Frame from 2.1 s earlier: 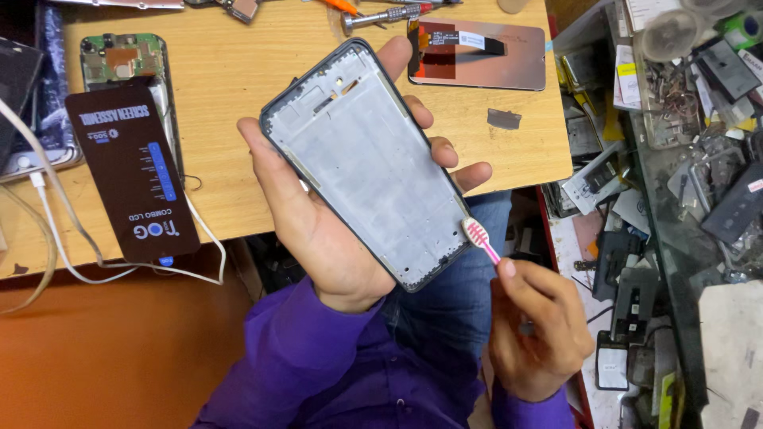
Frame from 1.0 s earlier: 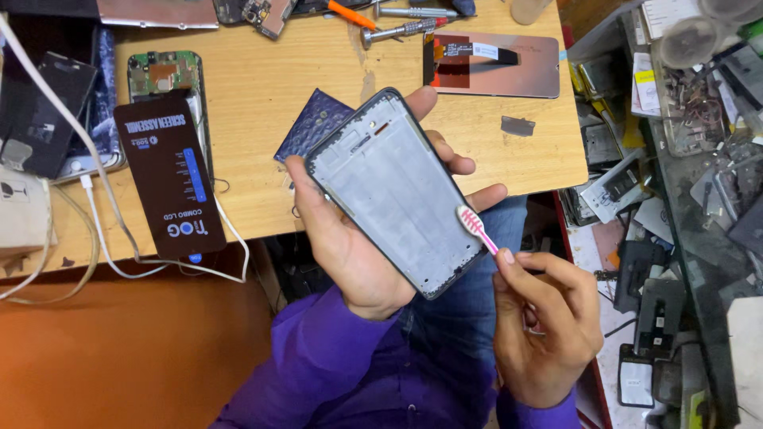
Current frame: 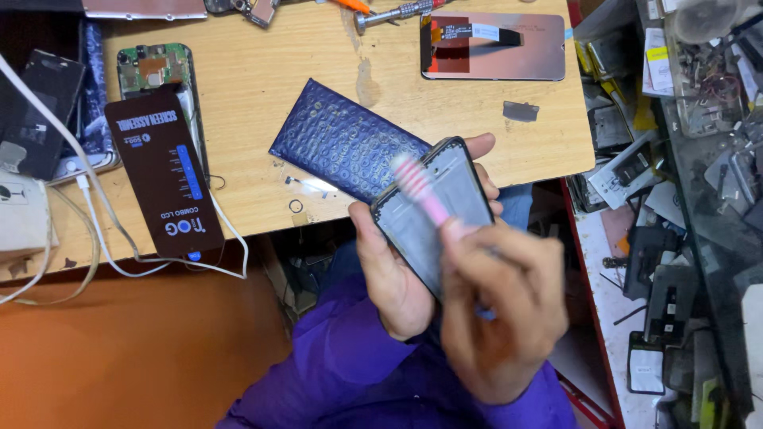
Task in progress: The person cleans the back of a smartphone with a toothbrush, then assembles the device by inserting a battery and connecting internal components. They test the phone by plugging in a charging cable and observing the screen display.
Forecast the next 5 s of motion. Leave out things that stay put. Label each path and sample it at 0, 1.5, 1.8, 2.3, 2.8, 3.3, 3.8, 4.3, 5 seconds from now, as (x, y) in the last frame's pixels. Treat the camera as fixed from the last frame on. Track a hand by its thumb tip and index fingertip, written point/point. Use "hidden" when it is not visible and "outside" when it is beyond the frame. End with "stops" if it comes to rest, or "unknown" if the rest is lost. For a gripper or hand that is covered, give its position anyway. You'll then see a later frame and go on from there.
pink and white toothbrush: (436, 212) outside outside outside outside outside outside outside hidden
smartphone frame with gray metal plate: (436, 209) (347, 281) (412, 277) (493, 259) (359, 103) (358, 135) stops
copper-backed LCD screen with flex cable: (492, 46) (492, 46) (492, 46) (492, 46) (492, 46) (460, 40) (494, 51) (482, 278) (511, 309)
left hand: (336, 205)/(471, 158) (361, 224)/(405, 261) (337, 269)/(409, 219) (496, 354)/(553, 378) (374, 220)/(330, 157) (350, 210)/(332, 184) (363, 218)/(353, 192) (451, 267)/(445, 230) (442, 265)/(473, 255)
right hand: (446, 242)/(456, 242) (753, 293)/outside (726, 289)/(736, 281) (548, 274)/(485, 242) (350, 150)/(367, 44) (467, 71)/outside (495, 105)/(525, 9) (512, 341)/(588, 249) (525, 339)/(584, 272)

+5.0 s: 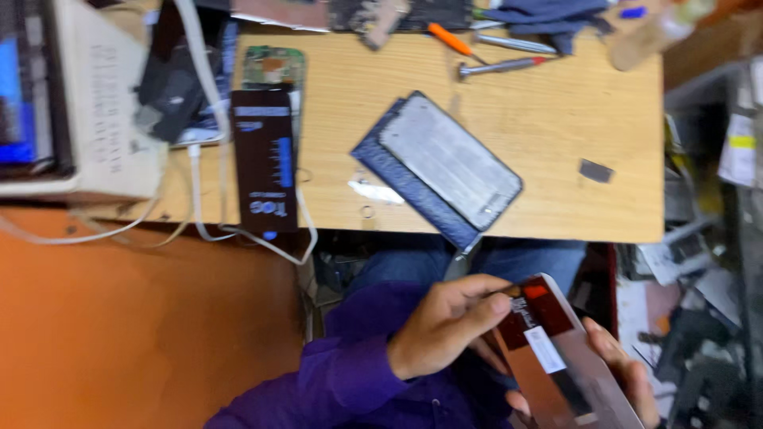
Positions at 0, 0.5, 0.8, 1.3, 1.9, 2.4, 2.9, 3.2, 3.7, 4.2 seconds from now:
smartphone frame with gray metal plate: (451, 162) (451, 162) (451, 162) (449, 165) (451, 155) (389, 141) (353, 268) (273, 323) (225, 282) (222, 290)
copper-backed LCD screen with flex cable: (560, 357) (539, 350) (549, 351) (552, 290) (540, 300) (533, 386) (568, 314) (464, 257) (297, 155) (293, 126)
black TOG combo LCD screen assembly: (265, 161) (265, 161) (265, 161) (265, 161) (265, 161) (265, 161) (265, 161) (265, 161) (239, 121) (232, 115)
left hand: (501, 299)/(526, 295) (477, 292)/(508, 305) (477, 293)/(508, 306) (424, 164)/(377, 120) (381, 153)/(427, 93) (300, 97)/(384, 65) (269, 215)/(348, 179) (184, 291)/(267, 246) (110, 262)/(209, 195) (103, 263)/(214, 208)
right hand: (564, 390)/(631, 336) (627, 359)/(568, 326) (597, 354)/(576, 314) (589, 317)/(547, 220) (604, 319)/(517, 216) (547, 342)/(470, 355) (600, 336)/(532, 262) (501, 276)/(425, 208) (327, 131)/(265, 120) (320, 99)/(260, 100)

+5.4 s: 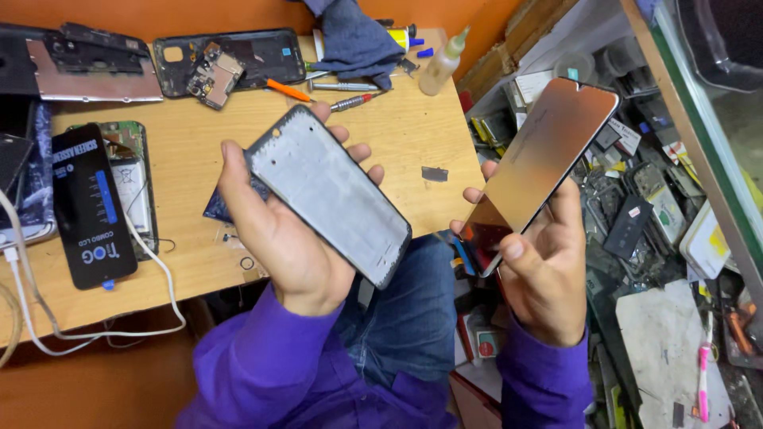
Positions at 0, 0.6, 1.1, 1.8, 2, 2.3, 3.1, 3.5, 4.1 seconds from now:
smartphone frame with gray metal plate: (330, 194) (319, 211) (331, 210) (361, 226) (359, 226) (352, 230) (349, 233) (373, 236) (393, 243)
copper-backed LCD screen with flex cable: (539, 173) (568, 298) (594, 327) (562, 316) (548, 317) (545, 318) (534, 326) (489, 274) (424, 243)
left hand: (220, 156)/(320, 110) (216, 186)/(309, 129) (240, 187)/(329, 138) (290, 210)/(377, 168) (289, 214)/(372, 171) (276, 216)/(359, 176) (272, 222)/(357, 182) (320, 242)/(390, 191) (357, 232)/(407, 192)
right hand: (509, 241)/(529, 170) (488, 345)/(571, 267) (504, 351)/(607, 280) (461, 342)/(567, 293) (456, 339)/(549, 283) (457, 337)/(557, 295) (433, 340)/(532, 286) (411, 324)/(488, 251) (398, 324)/(437, 246)

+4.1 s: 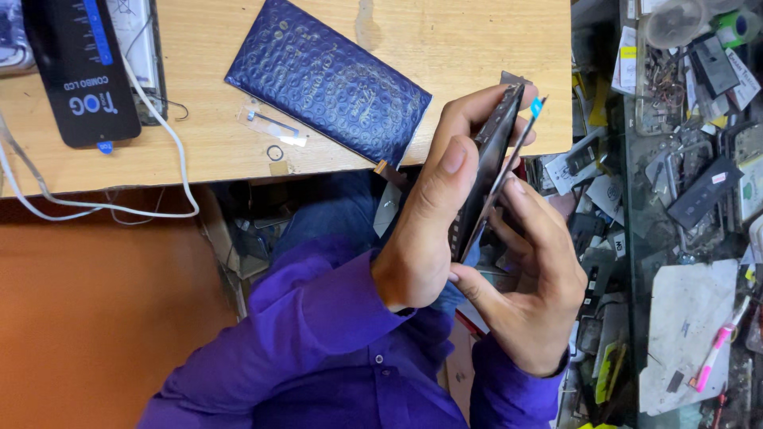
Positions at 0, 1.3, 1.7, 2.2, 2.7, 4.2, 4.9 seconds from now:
smartphone frame with gray metal plate: (483, 173) (494, 211) (460, 240) (433, 229) (467, 259) (507, 264) (531, 287)
copper-backed LCD screen with flex cable: (501, 179) (510, 212) hidden hidden hidden hidden hidden
left hand: (450, 146)/(510, 104) (466, 180)/(468, 107) (432, 218)/(430, 185) (372, 222)/(353, 212) (397, 272)/(405, 214) (494, 269)/(497, 223) (508, 283)/(511, 240)
right hand: (443, 268)/(517, 186) (524, 290)/(499, 225) (551, 276)/(476, 247) (507, 246)/(520, 222) (516, 258)/(521, 233) (501, 282)/(528, 254) (518, 287)/(543, 263)

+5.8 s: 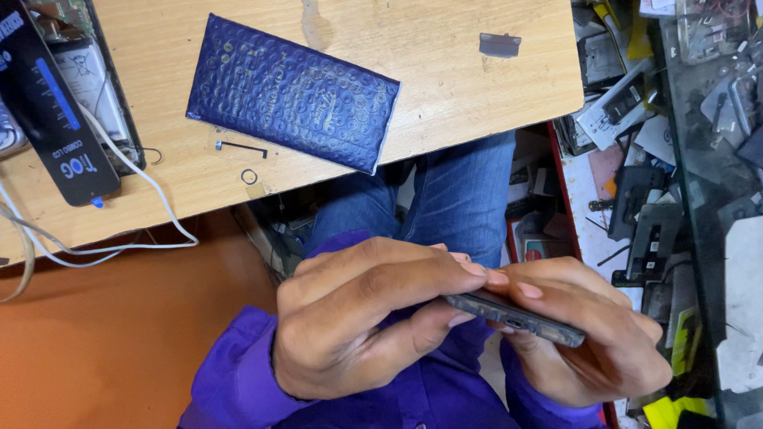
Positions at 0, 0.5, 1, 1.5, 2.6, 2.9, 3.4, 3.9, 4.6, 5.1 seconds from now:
smartphone frame with gray metal plate: (513, 316) (496, 276) (521, 273) (530, 288) (524, 314) (519, 328) (515, 338) (440, 269) (388, 217) (330, 66)
copper-backed LCD screen with flex cable: hidden hidden hidden (532, 273) (515, 301) (508, 313) (503, 322) hidden hidden hidden
left hand: (463, 305)/(467, 265) (463, 286)/(459, 237) (482, 298)/(465, 259) (489, 313)/(471, 275) (481, 300)/(464, 290) (480, 313)/(456, 293) (476, 318)/(450, 296) (418, 275)/(410, 248) (307, 220)/(334, 195) (282, 158)/(224, 110)
right hand: (493, 306)/(530, 272) (501, 283)/(538, 237) (499, 279)/(551, 230) (503, 297)/(560, 245) (483, 339)/(559, 276) (476, 335)/(553, 294) (468, 332)/(548, 306) (455, 288)/(475, 247) (476, 214)/(473, 178) (405, 92)/(428, 27)

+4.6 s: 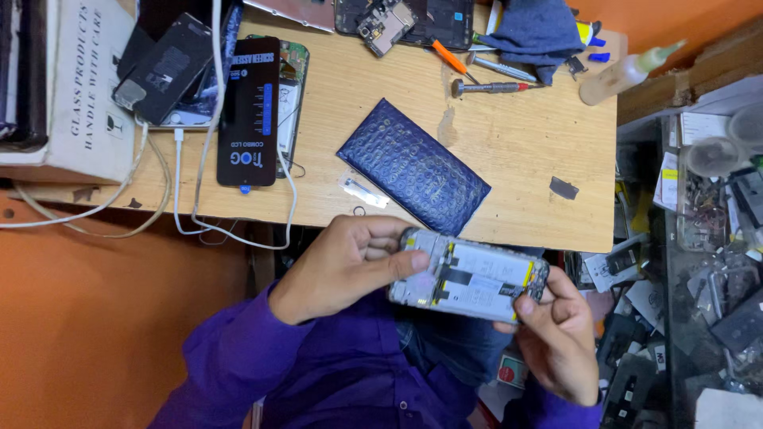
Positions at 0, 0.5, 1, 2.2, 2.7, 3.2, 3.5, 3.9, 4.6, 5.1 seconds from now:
smartphone frame with gray metal plate: (467, 278) (453, 160) (412, 152) (422, 147) (408, 145) (411, 154) (413, 158) (412, 159) (416, 167) (417, 164)
small phone motherboard with metal shields: (386, 25) (386, 25) (386, 25) (473, 96) (392, 128) (390, 138) (393, 145) (392, 148) (396, 153) (396, 146)
left hand: (422, 260)/(435, 248) (413, 211)/(390, 167) (369, 173)/(358, 150) (458, 227)/(433, 163) (468, 241)/(443, 199) (462, 248)/(455, 202) (459, 243)/(451, 204) (458, 243)/(457, 197) (458, 245)/(457, 191) (458, 244)/(458, 190)
right hand: (523, 297)/(522, 269) (497, 193)/(520, 157) (471, 136)/(497, 89) (459, 114)/(473, 52) (373, 160)/(367, 91) (375, 167)/(362, 102) (380, 172)/(369, 110) (383, 174)/(371, 117) (389, 157)/(372, 116) (392, 152)/(378, 106)

